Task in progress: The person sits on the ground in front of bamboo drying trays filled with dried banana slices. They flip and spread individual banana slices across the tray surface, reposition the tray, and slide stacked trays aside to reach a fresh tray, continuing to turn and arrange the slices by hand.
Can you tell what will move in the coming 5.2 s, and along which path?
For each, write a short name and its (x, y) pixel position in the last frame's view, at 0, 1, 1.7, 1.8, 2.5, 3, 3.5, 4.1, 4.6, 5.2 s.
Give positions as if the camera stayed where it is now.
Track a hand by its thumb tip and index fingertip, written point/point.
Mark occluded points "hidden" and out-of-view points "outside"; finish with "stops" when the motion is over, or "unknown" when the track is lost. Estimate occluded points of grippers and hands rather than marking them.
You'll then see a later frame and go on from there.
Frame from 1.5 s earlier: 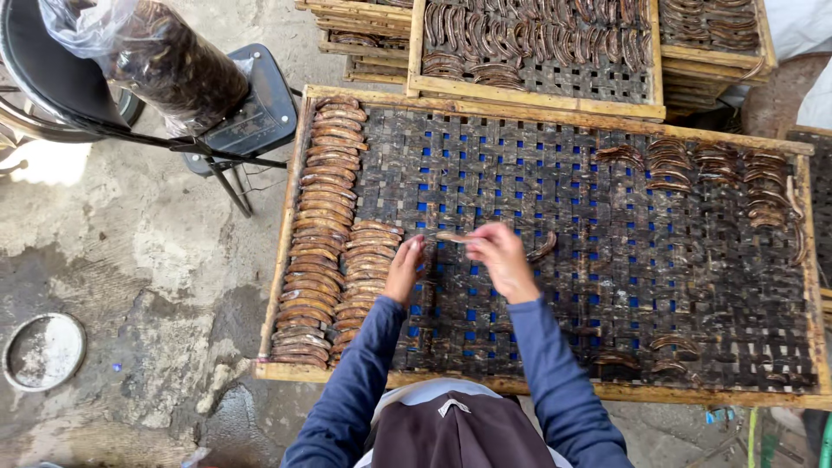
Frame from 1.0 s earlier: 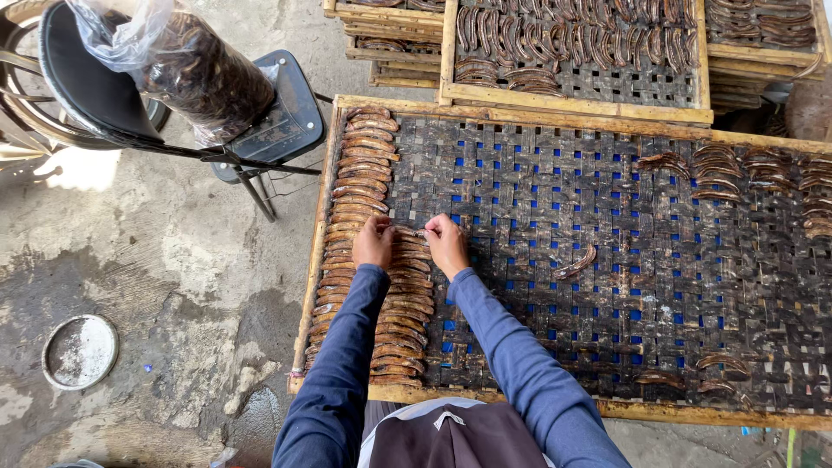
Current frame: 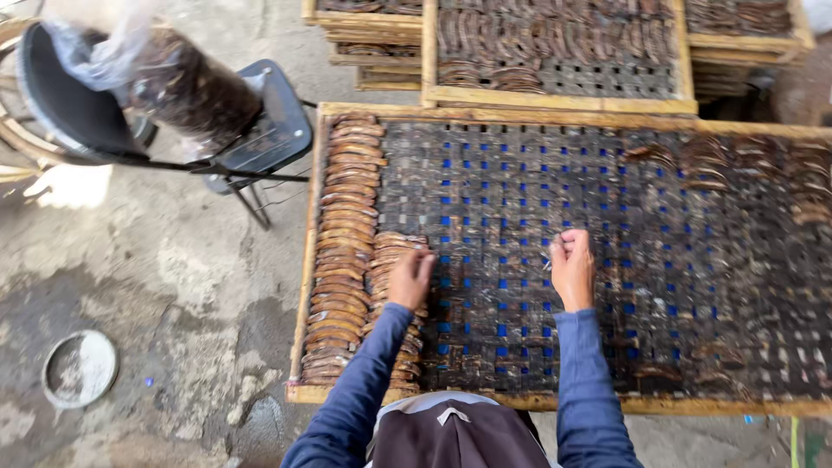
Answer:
curved dried banana slice: (551, 257) (404, 229) (404, 229) (404, 229) (404, 229) (404, 229) (404, 229) (404, 229) (404, 229) hidden
dried banana slice: (657, 373) (657, 373) (657, 374) (660, 372) (496, 259) (403, 218) (401, 226) stops
curved dried banana slice: (711, 351) (711, 351) (711, 351) (711, 351) (711, 351) (711, 351) (711, 351) (724, 361) (676, 298) (400, 214)
left hand: (434, 250)/(431, 248) (382, 217)/(379, 212) (432, 295)/(431, 289) (434, 298)/(434, 291) (430, 256)/(438, 251) (386, 213)/(383, 208) (378, 241)/(377, 236) (436, 286)/(435, 280) (447, 278)/(449, 272) (385, 199)/(384, 193)
right hand: (546, 241)/(556, 235) (452, 238)/(450, 235) (634, 361)/(659, 364) (641, 362)/(664, 367) (508, 268)/(510, 260) (418, 224)/(416, 218) (591, 295)/(593, 290) (696, 352)/(711, 355) (682, 294)/(689, 295) (418, 212)/(419, 207)

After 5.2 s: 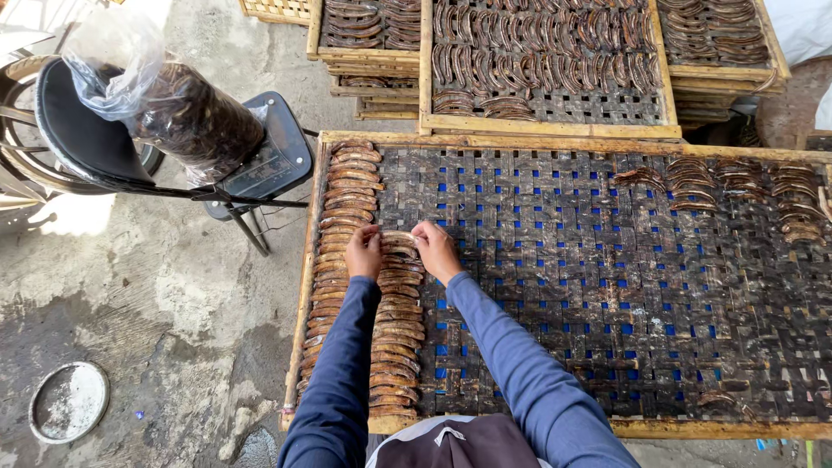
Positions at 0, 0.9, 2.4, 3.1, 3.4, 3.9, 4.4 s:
dried banana slice: (718, 398) (739, 387) (399, 233) stops
small dried banana piece: hidden hidden (745, 386) (456, 352) (440, 356) (460, 312) (446, 364)
left hand: (381, 222)/(379, 215) (401, 313)/(399, 307) (512, 360)/(514, 351) (452, 344)/(458, 338) (426, 346)/(429, 335) (458, 312)/(456, 301) (433, 363)/(433, 357)
right hand: (413, 235)/(414, 229) (687, 372)/(704, 371) (726, 386)/(742, 389) (470, 371)/(463, 354) (471, 373)/(465, 363) (470, 327)/(467, 316) (458, 364)/(456, 355)

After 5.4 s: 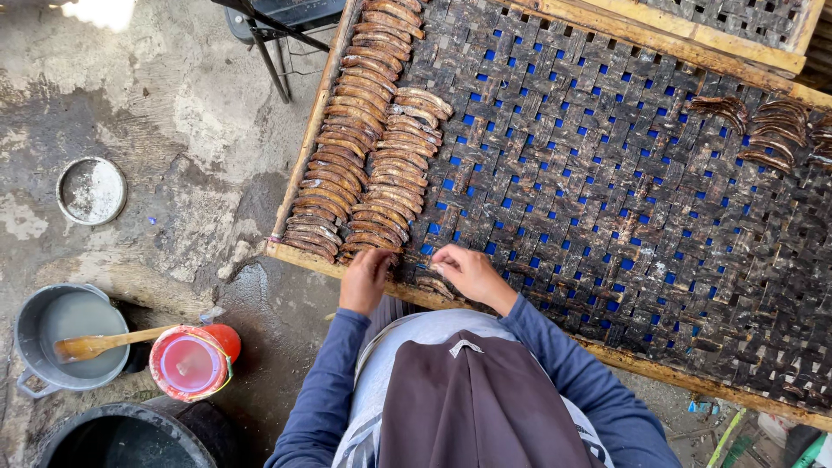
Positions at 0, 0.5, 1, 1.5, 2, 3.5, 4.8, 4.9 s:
dark dried banana slices: (719, 107) (719, 107) (719, 107) (718, 111) (702, 107) (419, 78) (434, 81) (434, 81)
left hand: (388, 260)/(387, 254) (395, 282)/(399, 273) (387, 267)/(387, 258) (412, 275)/(411, 265) (422, 275)/(422, 262) (389, 117)/(387, 113) (403, 94)/(404, 82) (407, 116)/(406, 103)
right hand: (438, 270)/(438, 263) (411, 278)/(412, 273) (546, 199)/(550, 195) (662, 96)/(690, 80) (690, 104)/(708, 100) (430, 95)/(438, 81) (516, 120)/(514, 117) (571, 132)/(572, 126)

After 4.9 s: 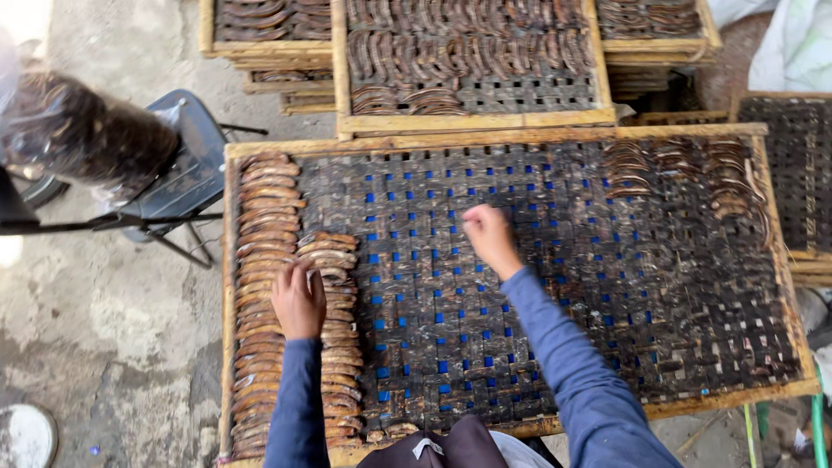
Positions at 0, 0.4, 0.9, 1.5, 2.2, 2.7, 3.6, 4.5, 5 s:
small bunch of dried banana slices: (630, 187) (624, 179) (626, 177) (548, 168) (309, 224) (327, 225) (320, 226) stops
bunch of curved dried banana slices: (625, 159) (625, 159) (625, 159) (625, 159) (625, 159) (625, 159) (616, 154) (624, 152) (307, 193)
left hand: (316, 271)/(311, 261) (443, 358)/(432, 326) (439, 359)/(426, 324) (424, 330)/(414, 311) (321, 241)/(302, 222) (331, 239)/(307, 220) (390, 350)/(380, 330) (388, 345)/(378, 326) (388, 318)/(377, 301)
right hand: (467, 221)/(466, 217) (593, 178)/(620, 162) (598, 182)/(614, 178) (549, 167)/(555, 169) (326, 219)/(325, 212) (350, 228)/(351, 222) (578, 165)/(596, 161) (626, 148)/(633, 142) (327, 193)/(328, 186)

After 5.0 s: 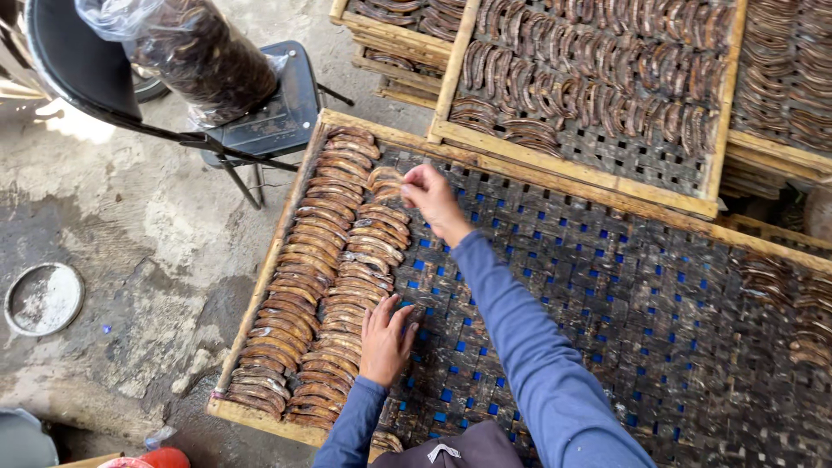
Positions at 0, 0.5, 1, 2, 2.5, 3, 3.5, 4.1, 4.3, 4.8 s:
bunch of curved dried banana slices: (386, 182) (389, 192) (392, 195) (388, 190) (392, 192) (392, 193) (391, 195) (398, 197) stops
left hand: (414, 326)/(409, 306) (396, 240)/(383, 215) (388, 224)/(379, 216) (385, 222)/(389, 202) (369, 211)/(367, 203) (371, 199)/(367, 196) (379, 197)/(379, 181) (383, 218)/(382, 206) (456, 289)/(455, 267) (466, 313)/(459, 285)
right hand: (401, 186)/(404, 180) (406, 207)/(410, 193) (412, 206)/(413, 201) (403, 209)/(397, 207) (415, 209)/(411, 205) (414, 195)/(405, 180) (405, 196)/(398, 181) (554, 250)/(556, 243) (695, 278)/(712, 269) (714, 255)/(732, 245)

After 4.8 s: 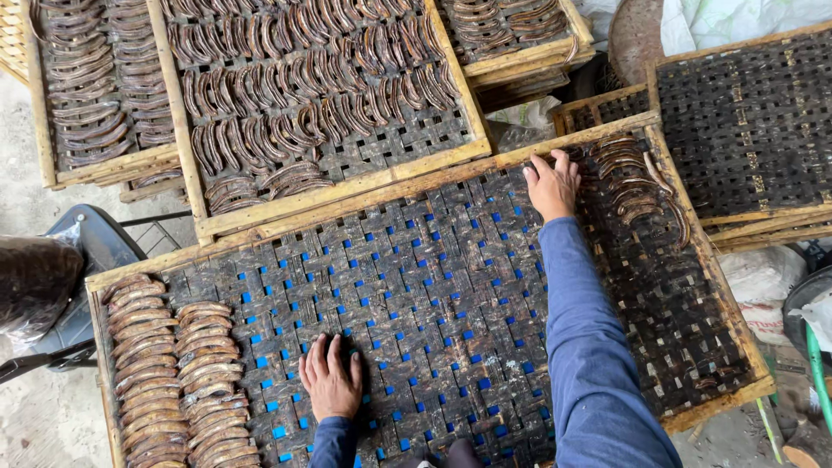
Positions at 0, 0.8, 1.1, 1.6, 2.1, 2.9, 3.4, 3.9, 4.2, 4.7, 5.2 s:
golden-brown dried banana slice: (560, 157) (563, 157) (565, 158) (589, 160) (629, 156) (171, 276) (201, 285) stops
left hand: (355, 356)/(335, 336) (353, 355)/(333, 335) (352, 355)/(333, 335) (355, 353)/(335, 334) (362, 346)/(342, 327) (231, 339)/(224, 334) (196, 300)/(182, 282) (203, 294)/(199, 289) (190, 311)/(176, 302) (381, 353)/(348, 327) (370, 351)/(337, 326)
right hand: (525, 169)/(532, 153) (537, 173)/(540, 168) (540, 178)/(551, 170) (601, 163)/(605, 155) (643, 142)/(639, 135) (201, 261)/(195, 257) (244, 268)/(241, 265) (255, 274)/(253, 272) (273, 270)/(274, 267) (560, 202)/(569, 191) (539, 191)/(554, 179)

